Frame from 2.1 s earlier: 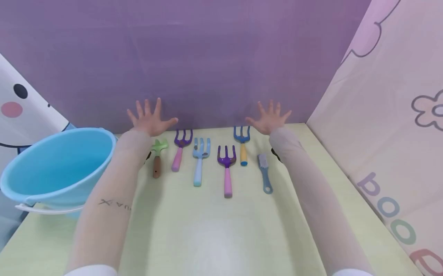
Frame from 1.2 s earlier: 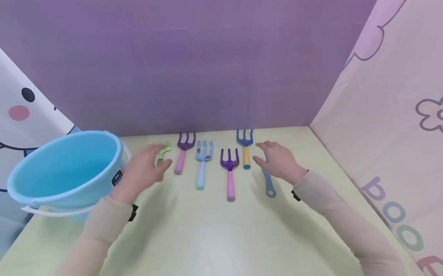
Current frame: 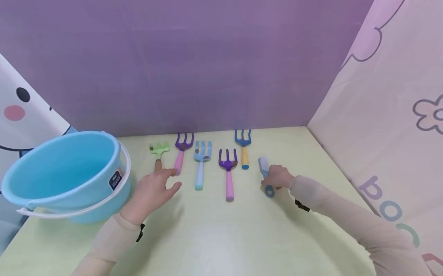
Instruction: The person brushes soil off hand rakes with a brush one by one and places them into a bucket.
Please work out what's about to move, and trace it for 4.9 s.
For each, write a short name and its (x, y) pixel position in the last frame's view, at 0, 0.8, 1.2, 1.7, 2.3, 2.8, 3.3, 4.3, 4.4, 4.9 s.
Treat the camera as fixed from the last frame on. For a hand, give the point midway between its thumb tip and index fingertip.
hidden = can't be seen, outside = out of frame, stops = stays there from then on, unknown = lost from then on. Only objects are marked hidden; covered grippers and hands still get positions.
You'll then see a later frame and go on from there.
blue scrub brush: (266, 176) (261, 174) (262, 172) (263, 169) (264, 168) (264, 163) (261, 160) stops
left hand: (177, 178) (178, 182) (178, 185) (179, 185) (174, 181) (164, 170) (159, 167) (158, 168) (157, 168) (154, 166)
right hand: (265, 182) (263, 182) (263, 179) (262, 174) (263, 172) (263, 167) (260, 165) (258, 165) stops

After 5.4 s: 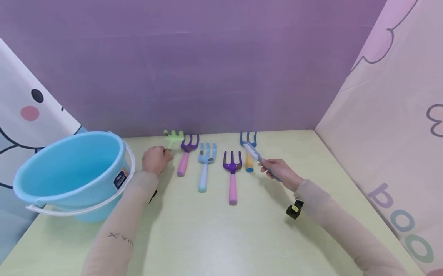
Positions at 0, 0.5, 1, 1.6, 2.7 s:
green hand rake with wooden handle: (170, 146) (190, 149) (199, 160) (206, 163) (213, 166)
blue scrub brush: (260, 159) (257, 159) (249, 158) (237, 157) (230, 157)
left hand: (164, 155) (184, 159) (190, 170) (195, 174) (204, 177)
right hand: (260, 164) (257, 163) (251, 162) (236, 159) (234, 157)

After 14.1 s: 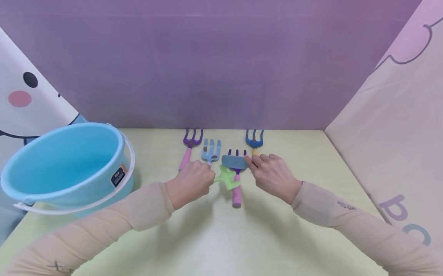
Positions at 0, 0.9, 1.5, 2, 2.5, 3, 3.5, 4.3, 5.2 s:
green hand rake with wooden handle: (218, 179) (212, 173) (196, 155) (162, 132) (169, 141) (195, 161) (205, 166) stops
blue scrub brush: (244, 163) (249, 154) (260, 142) (261, 143) (257, 146) (250, 150) (240, 148) (229, 151) (231, 158)
left hand: (202, 183) (197, 180) (183, 169) (159, 148) (170, 153) (195, 174) (202, 178) stops
right hand: (251, 161) (252, 155) (262, 145) (263, 147) (259, 150) (252, 153) (243, 151) (234, 166) (233, 168)

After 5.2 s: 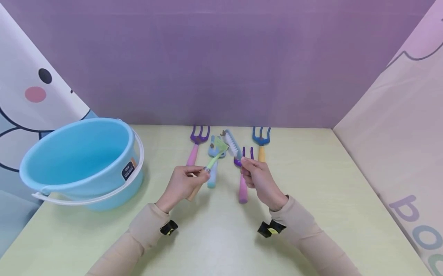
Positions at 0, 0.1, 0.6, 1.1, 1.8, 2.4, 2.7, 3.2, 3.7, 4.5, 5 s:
green hand rake with wooden handle: (211, 163) (211, 163) (210, 164) (211, 166) (209, 158) (205, 158) (205, 158) (203, 158) (200, 157) (189, 167) (182, 169)
blue scrub brush: (239, 155) (239, 155) (239, 156) (237, 155) (232, 160) (229, 163) (230, 163) (234, 162) (240, 157) (256, 159) (263, 159)
left hand: (207, 174) (206, 174) (205, 174) (205, 176) (205, 168) (197, 168) (197, 168) (195, 167) (196, 167) (188, 178) (181, 184)
right hand: (240, 165) (240, 165) (240, 164) (239, 164) (232, 163) (227, 163) (229, 164) (233, 163) (241, 158) (255, 161) (261, 160)

